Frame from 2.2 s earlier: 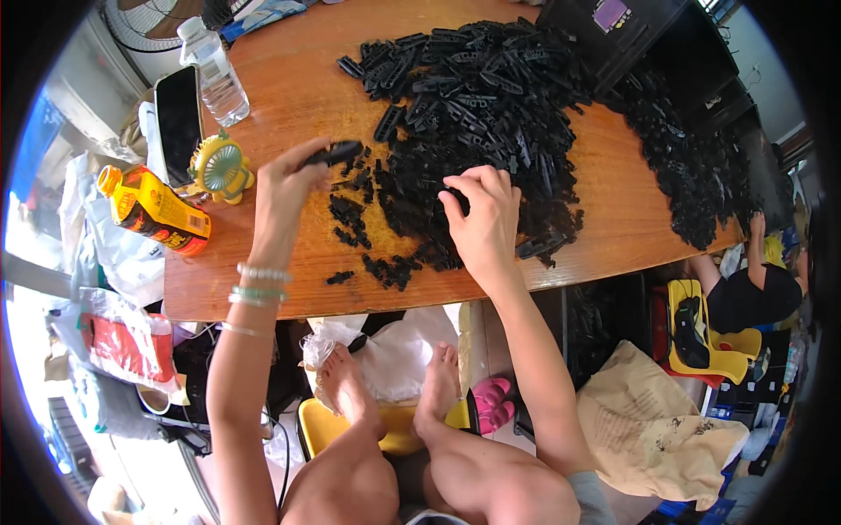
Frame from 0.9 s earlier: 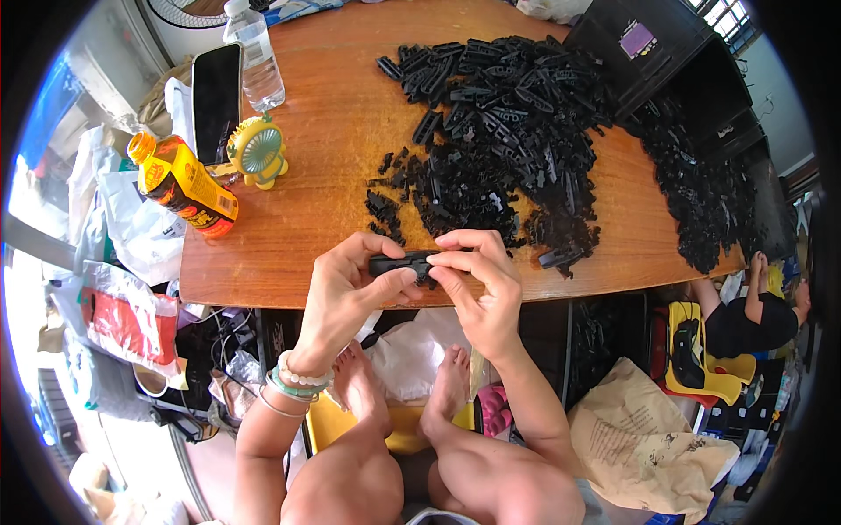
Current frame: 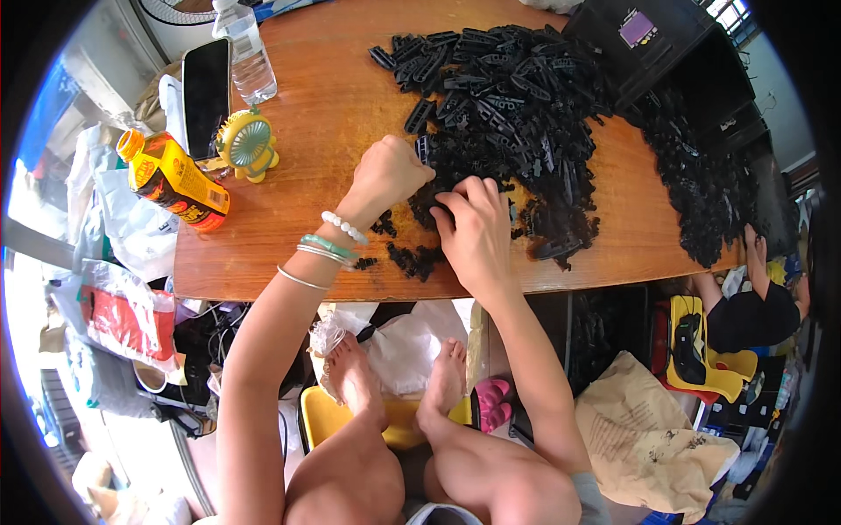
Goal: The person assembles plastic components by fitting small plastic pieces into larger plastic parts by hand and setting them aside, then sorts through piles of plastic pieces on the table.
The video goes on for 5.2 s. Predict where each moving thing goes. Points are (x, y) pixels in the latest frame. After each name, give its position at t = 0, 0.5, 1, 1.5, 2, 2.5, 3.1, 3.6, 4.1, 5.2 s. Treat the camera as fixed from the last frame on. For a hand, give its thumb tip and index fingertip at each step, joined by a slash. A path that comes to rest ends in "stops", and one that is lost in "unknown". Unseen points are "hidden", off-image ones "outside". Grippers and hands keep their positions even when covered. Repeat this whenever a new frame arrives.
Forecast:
black oblong plastic shell: hidden (402, 151) (416, 240) (414, 247) (405, 261) (421, 265) (447, 254) (442, 283) hidden hidden
small black plastic clip: hidden hidden (442, 234) (449, 236) (420, 257) (437, 260) hidden hidden hidden hidden
pile of black plastic shells: (497, 87) (497, 87) (497, 87) (497, 87) (497, 87) (497, 87) (497, 87) (497, 87) (497, 87) (486, 101)
left hand: (429, 175)/(414, 172) (400, 176)/(386, 175) (418, 264)/(409, 210) (422, 269)/(399, 237) (417, 276)/(404, 245) (425, 278)/(417, 250) (451, 265)/(442, 245) (441, 307)/(445, 299) (404, 271)/(388, 176) (428, 113)/(403, 62)
right hand: (438, 209)/(441, 203) (449, 206)/(450, 200) (446, 236)/(444, 231) (459, 242)/(459, 231) (438, 254)/(437, 246) (453, 257)/(454, 251) (480, 252)/(476, 248) (471, 279)/(462, 272) (485, 326)/(476, 287) (500, 17)/(509, 24)

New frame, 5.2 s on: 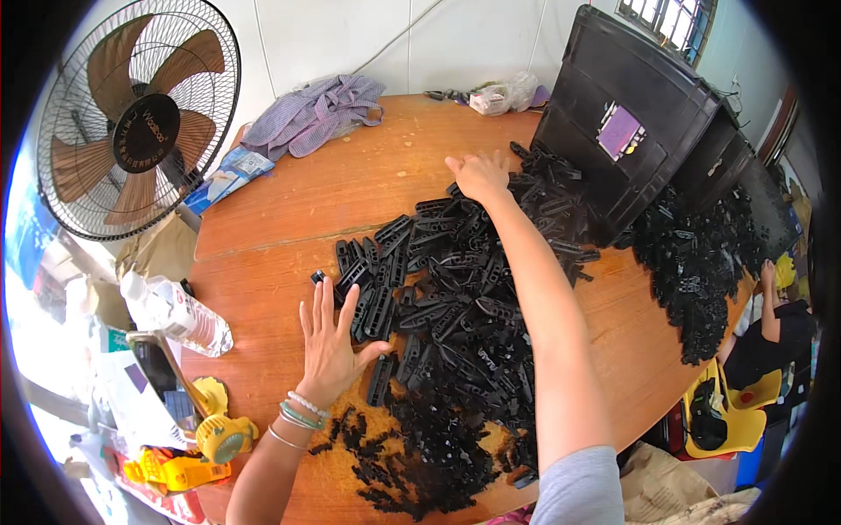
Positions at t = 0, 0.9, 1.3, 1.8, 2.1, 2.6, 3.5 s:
pile of black plastic shells: (453, 269) (424, 319) (422, 337) (409, 381) (409, 381) (430, 329) (386, 394)
left hand: (388, 346)/(347, 285) (372, 365)/(354, 324) (401, 495)/(389, 424) (487, 523)/(513, 496) (508, 489)/(522, 459) outside/(435, 490) (328, 378)/(299, 342)
right hand: (451, 159)/(464, 159) (367, 268)/(365, 245) (372, 267)/(368, 236) (414, 411)/(389, 356) (418, 353)/(397, 309) (309, 242)/(309, 222) (332, 354)/(319, 335)

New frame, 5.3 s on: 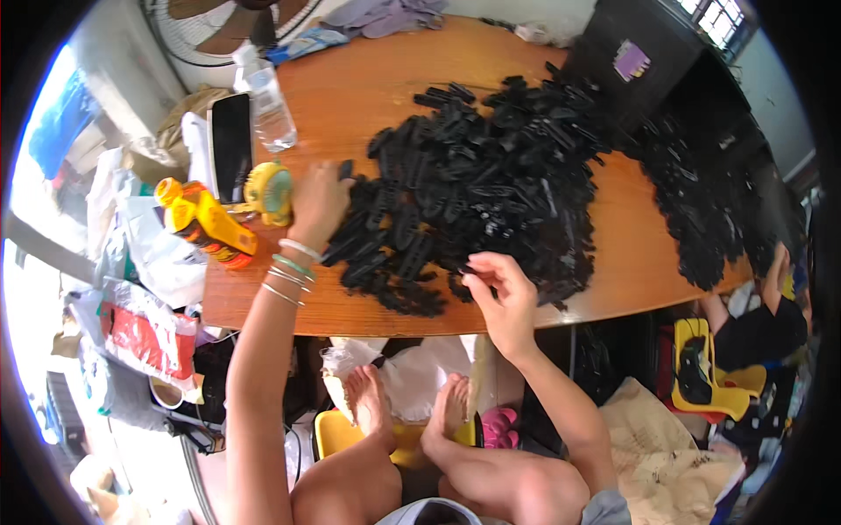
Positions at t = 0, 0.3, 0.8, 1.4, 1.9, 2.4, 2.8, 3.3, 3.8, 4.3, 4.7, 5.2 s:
black oblong plastic shell: hidden (351, 193) (351, 193) (345, 184) (416, 333) (410, 341) (416, 349) hidden hidden hidden hidden hidden
black oblong plastic shell: (415, 256) (415, 256) (415, 256) (415, 256) (415, 256) (415, 256) (415, 256) (419, 247) (436, 316) (427, 324) (420, 328) (417, 370)
small black plastic clip: (467, 270) (459, 280) (454, 280) (445, 301) (429, 331) hidden hidden hidden hidden hidden hidden hidden
small black plastic clip: hidden hidden hidden hidden hidden hidden hidden (469, 271) (443, 298) (442, 319) hidden hidden
left hand: (348, 182)/(333, 174) (290, 186)/(280, 154) (308, 223)/(319, 190) (342, 200)/(336, 185) (408, 341)/(412, 322) (408, 351)/(400, 336) (414, 289)/(404, 276) (413, 245)/(403, 245) (425, 322)/(430, 277) (422, 337)/(416, 309) (418, 339)/(411, 316) (373, 312)/(367, 296)
right hand: (469, 277)/(473, 261) (468, 284)/(466, 274) (461, 288)/(464, 274) (453, 307)/(455, 298) (443, 339)/(444, 330) (422, 354)/(422, 334) (438, 332)/(439, 325) (470, 277)/(472, 277) (456, 306)/(445, 292) (455, 316)/(456, 311) (438, 339)/(442, 318) (437, 335)/(438, 327)

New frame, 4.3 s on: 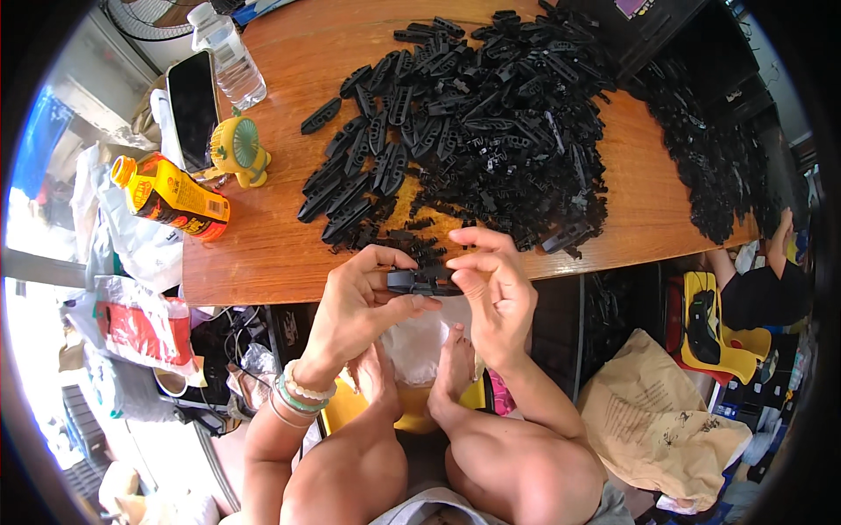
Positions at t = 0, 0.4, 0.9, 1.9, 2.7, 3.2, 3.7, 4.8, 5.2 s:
black oblong plastic shell: (420, 281) (414, 286) (415, 333) hidden hidden hidden hidden hidden hidden
black oblong plastic shell: (347, 220) (347, 220) (347, 220) (397, 260) hidden hidden hidden (480, 338) (490, 335)
small black plastic clip: hidden hidden hidden (456, 230) (428, 218) (559, 248) (600, 341) (496, 336) (497, 327)
left hand: (416, 297)/(407, 263) (412, 300)/(401, 273) (360, 271)/(351, 253) (378, 261)/(380, 254) (373, 237)/(375, 229) (381, 392)/(391, 375) (430, 301)/(431, 286) (481, 355)/(479, 333) (481, 354)/(471, 334)
right hand: (453, 269)/(454, 263) (435, 298)/(437, 273) (434, 291)/(435, 282) (472, 242)/(462, 225) (443, 223)/(433, 214) (575, 252)/(563, 239) (608, 342)/(601, 339) (507, 335)/(508, 330) (508, 330)/(508, 325)

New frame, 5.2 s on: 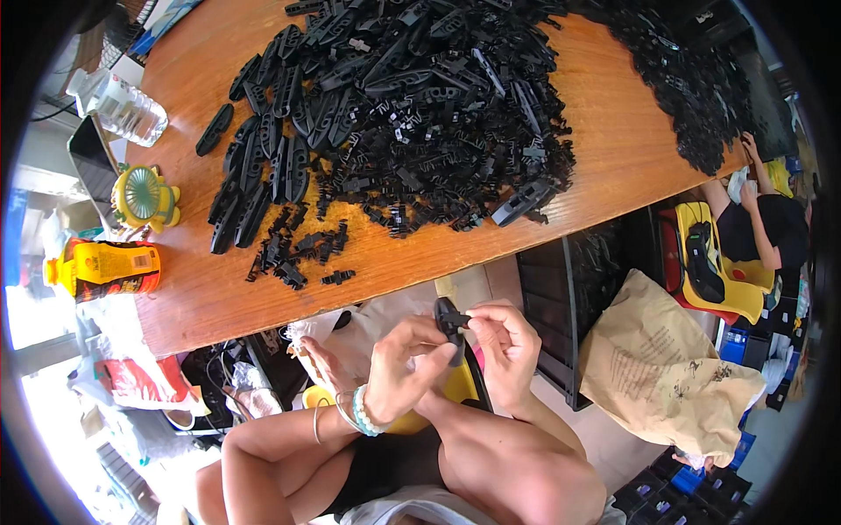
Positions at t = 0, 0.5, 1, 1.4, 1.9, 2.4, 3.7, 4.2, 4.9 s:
black oblong plastic shell: (449, 331) (444, 331) (433, 320) (395, 321) hidden hidden hidden hidden hidden
left hand: (446, 350)/(431, 329) (450, 346)/(433, 319) (429, 333)/(418, 314) (379, 348)/(356, 306) (280, 380)/(284, 355) (316, 371)/(327, 343) (526, 207)/(570, 201) (508, 235)/(574, 226) (547, 247)/(593, 237)
right hand: (471, 320)/(470, 314) (472, 321)/(469, 319) (447, 335)/(446, 314) (419, 326)/(419, 302) (495, 387)/(496, 388) (479, 410)/(471, 408) (450, 360)/(447, 359) (417, 355)/(418, 363) (490, 333)/(491, 337)

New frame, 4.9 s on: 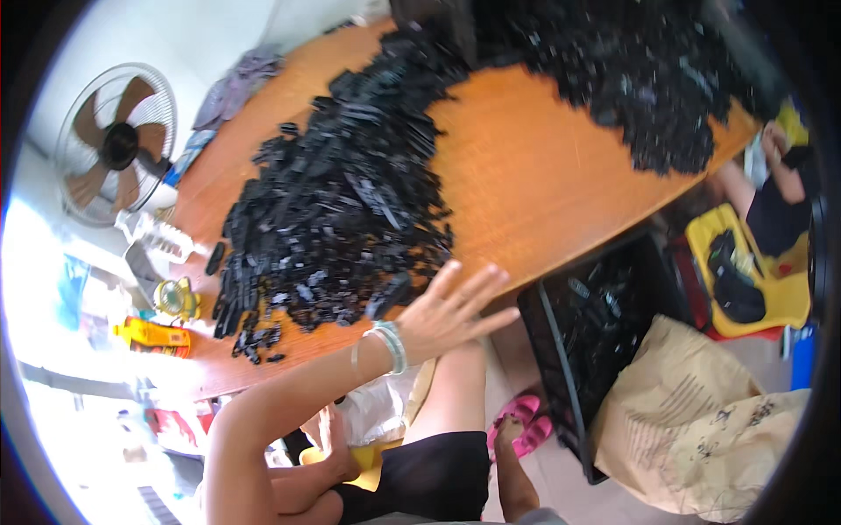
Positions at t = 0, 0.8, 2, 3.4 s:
black oblong plastic shell: (389, 294) hidden (274, 362) (342, 399)
small black plastic clip: hidden (581, 509) (233, 357) hidden
left hand: (469, 328)/(516, 309) (430, 285)/(409, 272) (260, 379)/(257, 359) (237, 394)/(217, 375)
right hand: (506, 411)/(507, 414) (590, 507)/(593, 499) (245, 349)/(243, 343) (331, 406)/(330, 389)

